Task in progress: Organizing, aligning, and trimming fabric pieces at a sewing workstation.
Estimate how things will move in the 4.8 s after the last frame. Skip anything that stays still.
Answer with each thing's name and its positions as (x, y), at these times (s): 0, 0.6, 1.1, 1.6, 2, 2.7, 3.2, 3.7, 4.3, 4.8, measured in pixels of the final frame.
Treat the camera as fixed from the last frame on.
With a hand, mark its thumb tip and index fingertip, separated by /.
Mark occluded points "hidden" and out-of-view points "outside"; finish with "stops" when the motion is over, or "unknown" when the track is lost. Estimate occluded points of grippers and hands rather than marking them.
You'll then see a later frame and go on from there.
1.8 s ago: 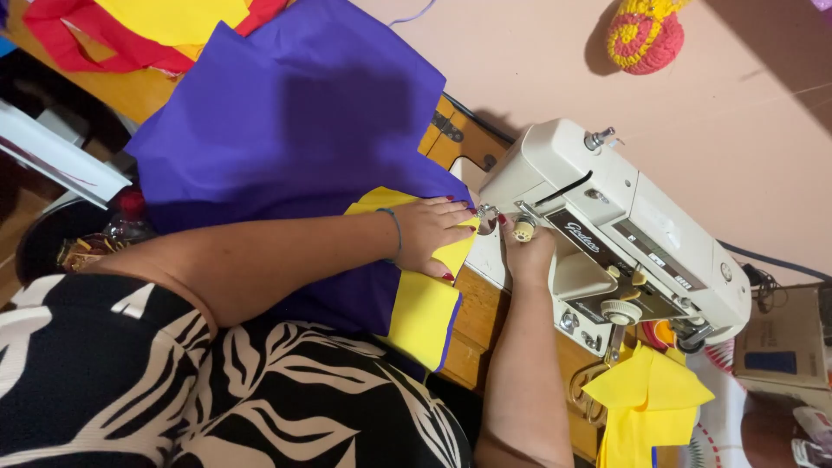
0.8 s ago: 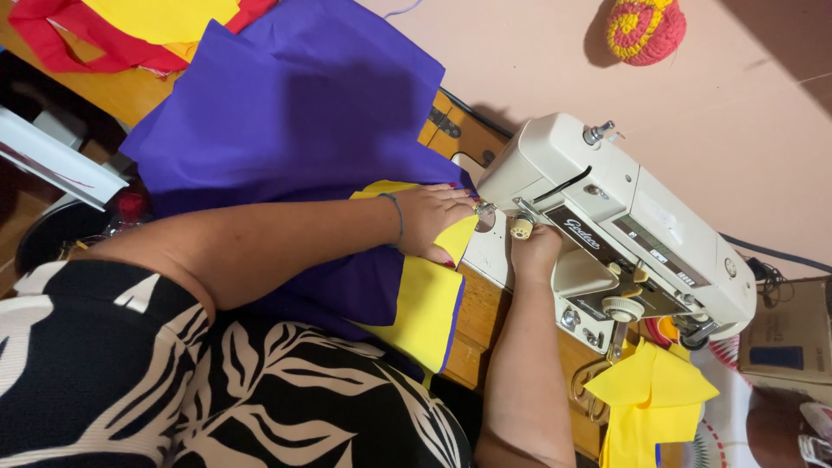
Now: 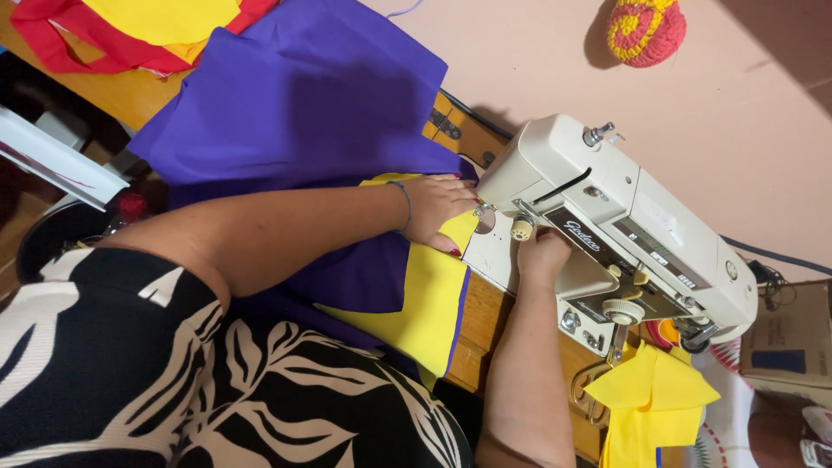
purple fabric with yellow panel: (318, 159) (325, 147) (335, 150) (333, 213) (328, 195) (314, 173) (313, 181) stops
left hand: (460, 253)/(474, 202) (467, 245)/(477, 199) (468, 237)/(464, 209) (406, 190)/(410, 145) (258, 161)/(210, 136) outside (352, 106)/(371, 98) (428, 240)/(445, 215) (424, 242)/(442, 216) (455, 278)/(471, 243)
right hand: (523, 229)/(523, 243) (529, 232)/(526, 246) (518, 231)/(518, 240) (446, 320)/(448, 301) (436, 339)/(432, 322) (418, 333)/(412, 322) (413, 328)/(406, 325) (422, 321)/(419, 331) (430, 323)/(426, 335) (429, 324)/(426, 336)

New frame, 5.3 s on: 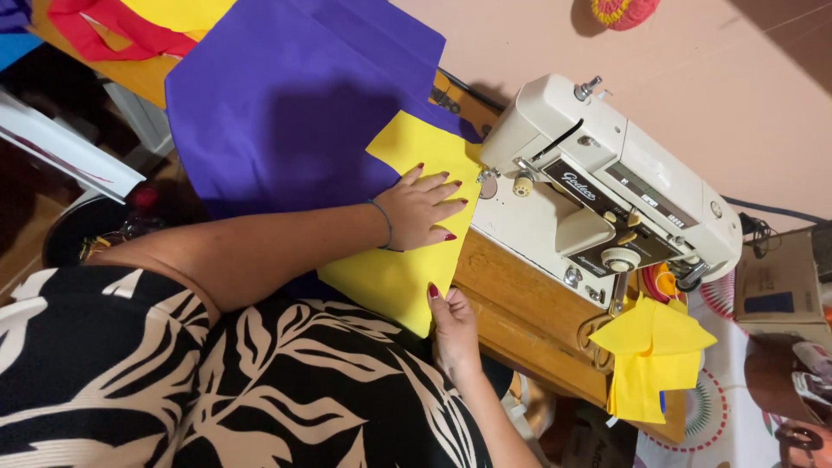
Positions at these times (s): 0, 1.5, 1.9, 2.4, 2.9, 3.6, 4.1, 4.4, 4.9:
purple fabric with yellow panel: (321, 159) (318, 156) (323, 150) (331, 144) (339, 137) (348, 127) (357, 122) (362, 118) (365, 120)
left hand: (453, 237)/(466, 201) (446, 261)/(460, 204) (444, 251)/(463, 197) (449, 241)/(471, 181) (454, 227)/(476, 173) (463, 214)/(479, 165) (467, 203)/(487, 154) (472, 197)/(489, 151) (472, 196)/(482, 154)
right hand: (439, 289)/(437, 302) (526, 290)/(528, 288) (523, 289)/(524, 288) (521, 292)/(521, 288) (519, 292)/(521, 290) (517, 292)/(517, 292) (518, 294)/(516, 296) (518, 294)/(517, 295) (461, 236)/(475, 235)

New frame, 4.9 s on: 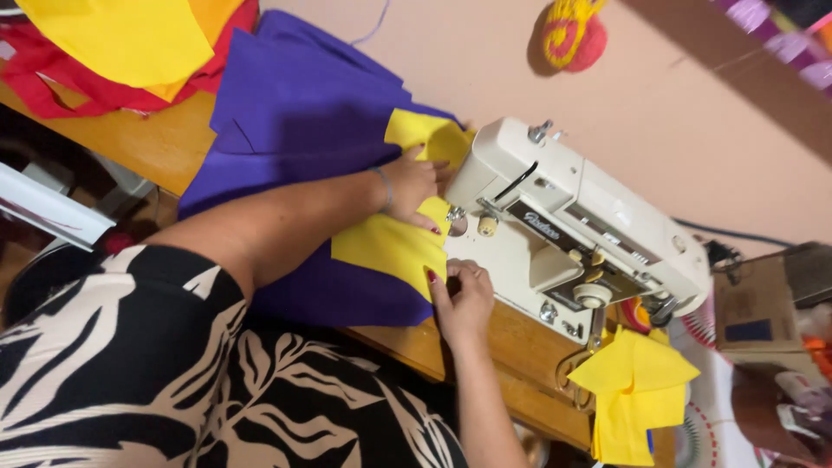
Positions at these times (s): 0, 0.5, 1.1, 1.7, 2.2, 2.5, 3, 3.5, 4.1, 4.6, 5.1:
purple fabric with yellow panel: (331, 162) (329, 194) (305, 175) stops
left hand: (441, 233)/(451, 190) (305, 200)/(297, 153) (253, 99)/(225, 87) (429, 266)/(453, 238) (407, 298)/(429, 275) (392, 312)/(419, 292) (403, 305)/(419, 301) (402, 306)/(413, 303) stops
right hand: (431, 274)/(446, 273) (434, 289)/(457, 265) (414, 302)/(411, 296) (408, 299)/(406, 293) (413, 337)/(426, 319) (398, 337)/(402, 321) (400, 323)/(392, 328) (404, 323)/(395, 325) (403, 325)/(394, 327) (410, 327)/(399, 323) (412, 315)/(398, 320)

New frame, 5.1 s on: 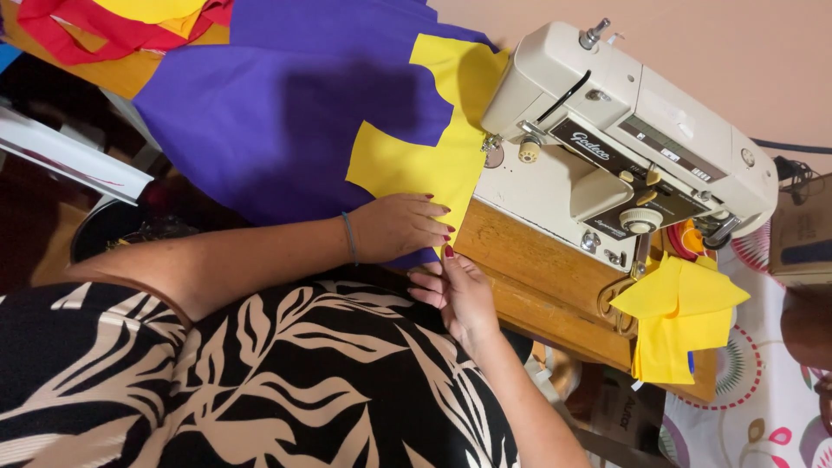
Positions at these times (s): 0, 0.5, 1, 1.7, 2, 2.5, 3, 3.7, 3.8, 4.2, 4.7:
purple fabric with yellow panel: (328, 114) (328, 113) (327, 113) (329, 113) (329, 113) (327, 110) (322, 105) (331, 99) (332, 99) (337, 92) (344, 86)
left hand: (432, 244)/(444, 240) (431, 239)/(449, 235) (387, 176)/(401, 182) (455, 218)/(478, 180) (450, 232)/(473, 183) (444, 242)/(464, 182) (442, 234)/(463, 174) (452, 216)/(471, 158) (454, 214)/(473, 156) (459, 203)/(476, 146) (461, 193)/(480, 137)
right hand: (447, 251)/(432, 257) (445, 256)/(432, 260) (446, 256)/(434, 261) (448, 258)/(436, 262) (448, 254)/(437, 260) (523, 253)/(523, 248) (552, 247)/(549, 251) (546, 247)/(544, 249) stops

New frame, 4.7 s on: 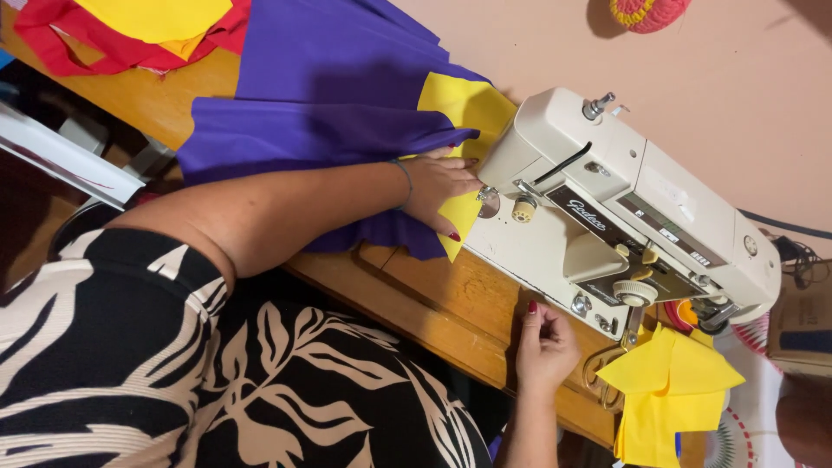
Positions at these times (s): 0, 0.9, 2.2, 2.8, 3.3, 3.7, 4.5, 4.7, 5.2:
purple fabric with yellow panel: (348, 120) (359, 115) (369, 105) (363, 109) stops
left hand: (455, 239)/(481, 183) (465, 221)/(497, 166) (478, 205)/(462, 171) (466, 213)/(479, 198) (464, 230)/(478, 192) (470, 232)/(479, 187) (472, 225)/(480, 181) stops
right hand: (535, 309)/(534, 308) (535, 309)/(534, 310) (480, 229)/(472, 212) (483, 231)/(475, 215) (486, 226)/(481, 210) (490, 226)/(490, 215) (493, 233)/(495, 231) (516, 215)/(509, 220) (521, 192)/(519, 190)

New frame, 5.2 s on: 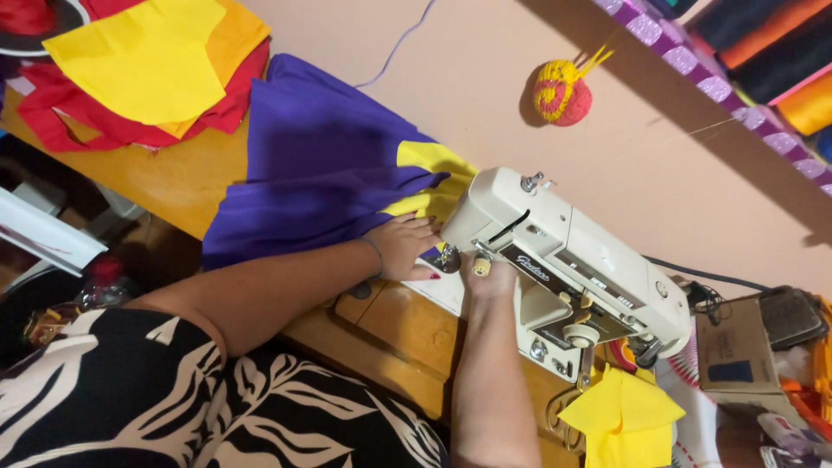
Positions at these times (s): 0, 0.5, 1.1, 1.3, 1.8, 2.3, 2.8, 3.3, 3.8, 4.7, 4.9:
purple fabric with yellow panel: (331, 175) (330, 164) (308, 168) (314, 210) (307, 218) (316, 196) (315, 194) (313, 192) (310, 191) (308, 185) (310, 194)
left hand: (436, 277)/(444, 237) (417, 182)/(417, 170) (389, 225)/(395, 223) (347, 349)/(367, 344) (428, 318)/(440, 293) (413, 293)/(434, 269) (411, 299)/(437, 267) (421, 307)/(439, 261) (420, 308)/(438, 260) (416, 311)/(433, 276) (434, 292)/(435, 272)
right hand: (476, 249)/(474, 248) (422, 280)/(416, 287) (412, 290)/(407, 288) (421, 311)/(440, 293) (417, 324)/(416, 314) (413, 317)/(417, 293) (412, 318)/(415, 290) (414, 313)/(420, 293) (503, 248)/(505, 245) (521, 310)/(520, 308) (537, 305)/(530, 310)

